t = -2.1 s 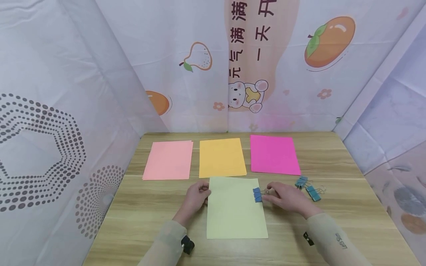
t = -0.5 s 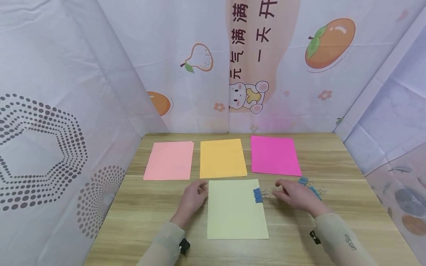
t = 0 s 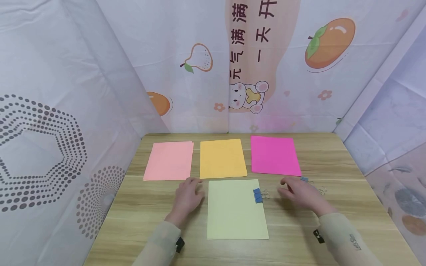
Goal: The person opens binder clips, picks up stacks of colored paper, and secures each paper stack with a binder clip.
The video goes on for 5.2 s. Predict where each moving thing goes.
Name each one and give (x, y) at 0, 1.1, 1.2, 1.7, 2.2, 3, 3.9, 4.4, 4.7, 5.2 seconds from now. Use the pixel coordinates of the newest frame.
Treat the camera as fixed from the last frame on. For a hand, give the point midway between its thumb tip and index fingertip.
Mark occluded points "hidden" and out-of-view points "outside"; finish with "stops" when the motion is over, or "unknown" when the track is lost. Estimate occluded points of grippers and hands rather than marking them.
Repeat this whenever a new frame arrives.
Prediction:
pink binder clip: hidden hidden hidden hidden (296, 190) (298, 191) (298, 195) (298, 199) stops
right hand: (280, 190) (292, 193) (293, 194) (296, 195) (299, 198) (303, 193) (302, 196) (304, 199) stops

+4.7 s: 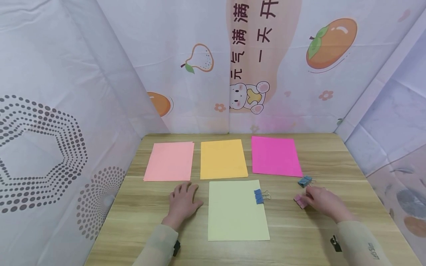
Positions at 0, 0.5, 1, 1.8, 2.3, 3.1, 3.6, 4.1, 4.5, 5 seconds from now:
pink binder clip: (300, 201) (300, 202) (300, 203) (299, 203) (300, 202) (300, 203) (301, 206) (298, 203) (295, 202) (289, 196)
right hand: (306, 202) (305, 203) (303, 201) (300, 202) (302, 203) (307, 203) (305, 203) (301, 201) (298, 201) (296, 198)

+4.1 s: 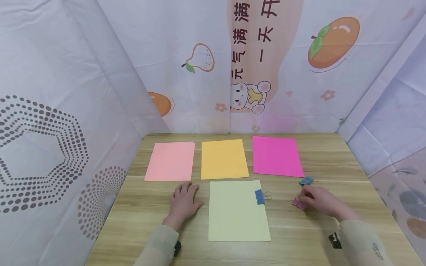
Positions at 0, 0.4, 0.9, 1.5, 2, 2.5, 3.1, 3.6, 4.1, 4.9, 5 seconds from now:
pink binder clip: (299, 204) (296, 202) (290, 196) (293, 192) (294, 193) (291, 195) stops
right hand: (302, 202) (299, 201) (297, 199) (301, 199) (302, 202) (296, 205) (294, 206) (296, 196) (294, 199) (294, 204) (294, 204)

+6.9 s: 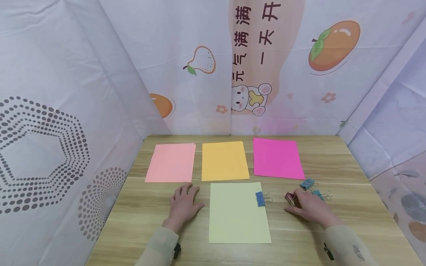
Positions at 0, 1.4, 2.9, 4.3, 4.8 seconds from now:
light pink paper stack: (172, 163) (172, 163) (172, 162) (175, 169) (174, 173)
left hand: (199, 198) (198, 197) (157, 167) (156, 179) (158, 183)

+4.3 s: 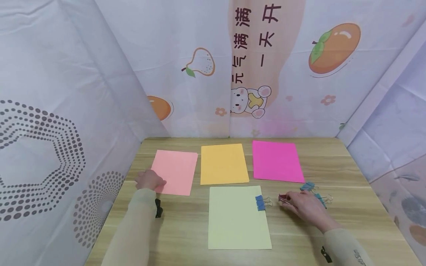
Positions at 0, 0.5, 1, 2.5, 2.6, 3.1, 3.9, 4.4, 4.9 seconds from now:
pink binder clip: (284, 199) (285, 199) (285, 200) (285, 201) (285, 201) (284, 200) (280, 197) (275, 194) (269, 188)
light pink paper stack: (173, 172) (173, 177) (172, 179) (173, 179) (173, 179) (170, 177) (180, 175) (188, 177) (193, 177)
left hand: (154, 182) (156, 186) (148, 186) (147, 185) (147, 184) (144, 185) (156, 182) (164, 182) (169, 183)
right hand: (285, 207) (286, 207) (286, 208) (287, 209) (286, 209) (285, 208) (282, 205) (277, 202) (268, 194)

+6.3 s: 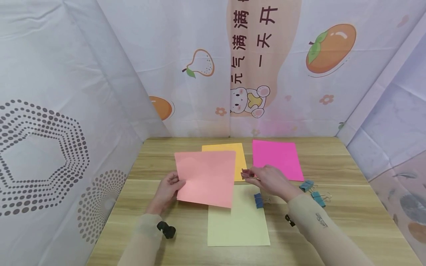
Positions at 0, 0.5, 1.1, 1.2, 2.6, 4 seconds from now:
pink binder clip: (247, 174) (244, 173) (243, 174) (243, 174) (241, 177) (228, 169)
light pink paper stack: (206, 178) (209, 180) (210, 182) (211, 182) (214, 182) (203, 175)

